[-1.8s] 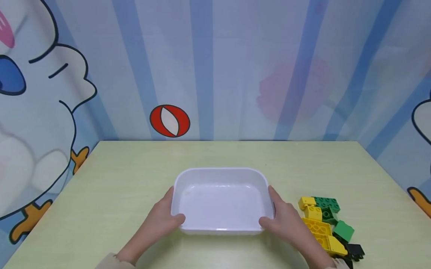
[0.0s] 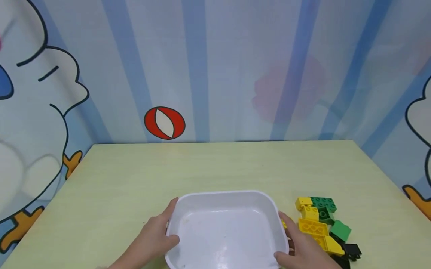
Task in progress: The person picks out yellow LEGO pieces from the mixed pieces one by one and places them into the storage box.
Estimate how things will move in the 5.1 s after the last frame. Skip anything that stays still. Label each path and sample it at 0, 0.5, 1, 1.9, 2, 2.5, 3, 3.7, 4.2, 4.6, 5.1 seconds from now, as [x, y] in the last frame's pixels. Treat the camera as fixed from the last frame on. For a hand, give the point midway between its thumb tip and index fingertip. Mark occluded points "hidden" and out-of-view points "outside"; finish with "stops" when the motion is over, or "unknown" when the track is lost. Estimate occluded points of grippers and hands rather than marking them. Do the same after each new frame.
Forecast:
white plastic storage box: [227, 232] [224, 227] [218, 236] stops
flat yellow square LEGO piece: [284, 224] [284, 224] [284, 224] [284, 224] [284, 224] [282, 218] [281, 216] [286, 213] [285, 197] [260, 190] [217, 207]
right hand: [269, 226] [272, 218] [279, 200] [267, 219] [267, 220] [266, 220] [267, 217] [278, 213] [278, 198] [256, 191] [218, 204]

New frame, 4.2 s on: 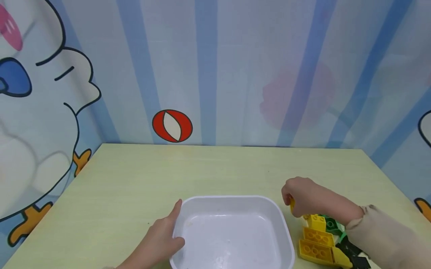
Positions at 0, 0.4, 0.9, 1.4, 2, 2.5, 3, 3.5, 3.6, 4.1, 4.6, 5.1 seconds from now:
flat yellow square LEGO piece: [292, 204] [267, 195] [224, 210] [197, 232] [194, 236] [193, 237] [193, 237] [193, 237] [194, 237] [198, 234] stops
right hand: [285, 205] [262, 197] [224, 208] [200, 225] [197, 227] [197, 229] [196, 229] [197, 228] [197, 229] [197, 228] [197, 226] [200, 221]

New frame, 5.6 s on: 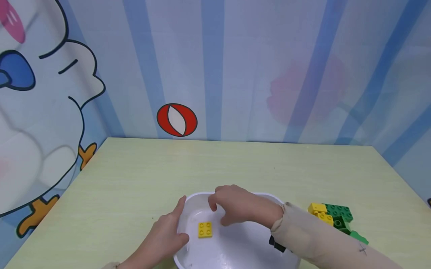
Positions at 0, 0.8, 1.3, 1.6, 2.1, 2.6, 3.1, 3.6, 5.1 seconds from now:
small yellow LEGO cube brick: [317, 209] [317, 209] [317, 209] [317, 209] [317, 209] [313, 206] [310, 204] [310, 204] [301, 195]
right hand: [218, 210] [236, 200] [256, 193] [268, 193] [286, 196] [297, 203] [300, 207] [301, 207] [290, 194]

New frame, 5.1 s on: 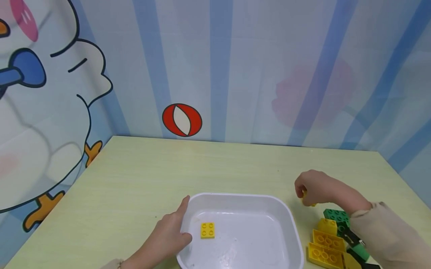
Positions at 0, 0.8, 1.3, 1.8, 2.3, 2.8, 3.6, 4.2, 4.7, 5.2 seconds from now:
small yellow LEGO cube brick: [306, 197] [278, 184] [255, 190] [229, 201] [219, 211] [212, 218] [208, 221] [206, 220] [206, 220] [209, 215]
right hand: [294, 196] [272, 187] [252, 191] [228, 201] [219, 209] [213, 213] [208, 213] [204, 214] stops

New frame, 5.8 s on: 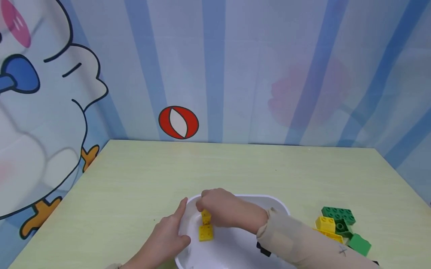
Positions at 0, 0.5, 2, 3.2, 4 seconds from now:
right hand: [207, 210] [208, 206] [270, 192] [308, 218] [309, 220]

